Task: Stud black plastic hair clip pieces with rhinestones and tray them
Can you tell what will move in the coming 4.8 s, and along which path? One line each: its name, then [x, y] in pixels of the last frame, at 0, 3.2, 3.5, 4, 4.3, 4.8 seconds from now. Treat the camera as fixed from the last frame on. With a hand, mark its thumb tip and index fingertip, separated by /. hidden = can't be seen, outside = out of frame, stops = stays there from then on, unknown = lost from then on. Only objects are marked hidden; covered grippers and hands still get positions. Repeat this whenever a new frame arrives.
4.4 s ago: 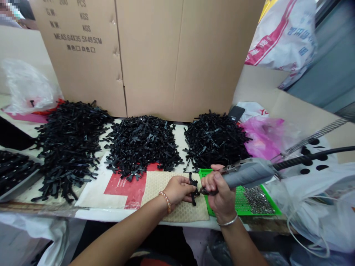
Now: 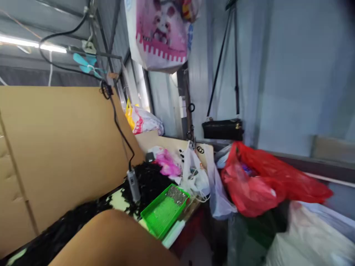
grey electric screwdriver: [134, 186] [134, 186] [134, 186] [137, 182] [144, 172] [149, 181]

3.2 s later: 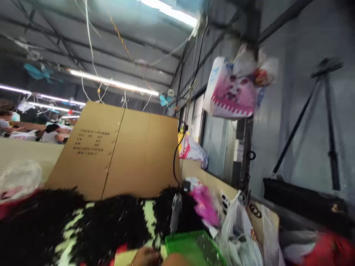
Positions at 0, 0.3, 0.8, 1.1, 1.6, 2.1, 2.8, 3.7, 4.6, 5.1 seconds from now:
grey electric screwdriver: [176, 212] [176, 212] [176, 202] [187, 197] [190, 211] [191, 215] [191, 219] [191, 210] [187, 219] [188, 221]

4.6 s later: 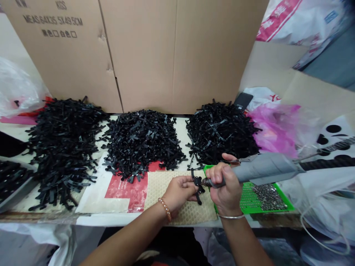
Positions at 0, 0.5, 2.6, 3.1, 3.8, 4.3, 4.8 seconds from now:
grey electric screwdriver: [258, 170] [258, 171] hidden hidden [242, 143] stops
black plastic clip assembly: [197, 185] [198, 185] outside outside hidden hidden hidden
black plastic strip: hidden hidden hidden hidden hidden [60, 140] [123, 169]
left hand: [205, 188]/[201, 182] [206, 188]/[201, 183] outside outside [89, 160]/[95, 160] [61, 142]/[69, 141] [115, 166]/[125, 171]

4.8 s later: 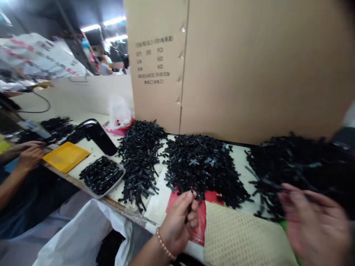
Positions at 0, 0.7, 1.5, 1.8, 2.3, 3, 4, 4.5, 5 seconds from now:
black plastic strip: [195, 196] [225, 227] [222, 224] [192, 202] [206, 212] [212, 238] [221, 229] hidden hidden
black plastic strip: [277, 188] [228, 231] [224, 230] [198, 216] [206, 225] [224, 250] [227, 263] [224, 256] [222, 250]
black X-shaped plastic piece: hidden hidden hidden [222, 199] [227, 195] [228, 221] [228, 223] [228, 219] [227, 216]
left hand: [192, 192]/[192, 197] [233, 237]/[236, 229] [225, 221]/[228, 231] [198, 202]/[199, 211] [209, 211]/[208, 223] [220, 224]/[228, 233] [228, 235]/[230, 254] unknown
right hand: [291, 205]/[293, 201] [240, 248]/[243, 250] [234, 252]/[229, 241] [223, 205]/[217, 199] [230, 188]/[226, 188] [233, 227]/[220, 208] [231, 221]/[226, 209] unknown

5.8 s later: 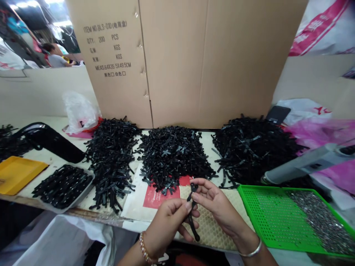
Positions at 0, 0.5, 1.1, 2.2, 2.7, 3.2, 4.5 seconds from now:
grey electric screwdriver: [302, 166] [302, 166] [302, 166] [302, 166] [302, 166] hidden [316, 194]
black plastic strip: [189, 201] [177, 201] [174, 200] [187, 203] [198, 204] [221, 200] [231, 201]
black plastic strip: [193, 226] [182, 217] [182, 215] [192, 221] [203, 228] [226, 223] [235, 225]
black X-shaped plastic piece: [194, 194] [191, 193] [190, 193] [193, 209] [205, 214] [228, 211] [237, 214]
left hand: [196, 204]/[199, 214] [187, 194]/[174, 186] [184, 200]/[175, 186] [195, 207]/[189, 205] [205, 213]/[198, 215] [235, 210]/[224, 209] [246, 213]/[231, 210]
right hand: [193, 194]/[191, 182] [194, 189]/[196, 182] [194, 188]/[199, 182] unknown

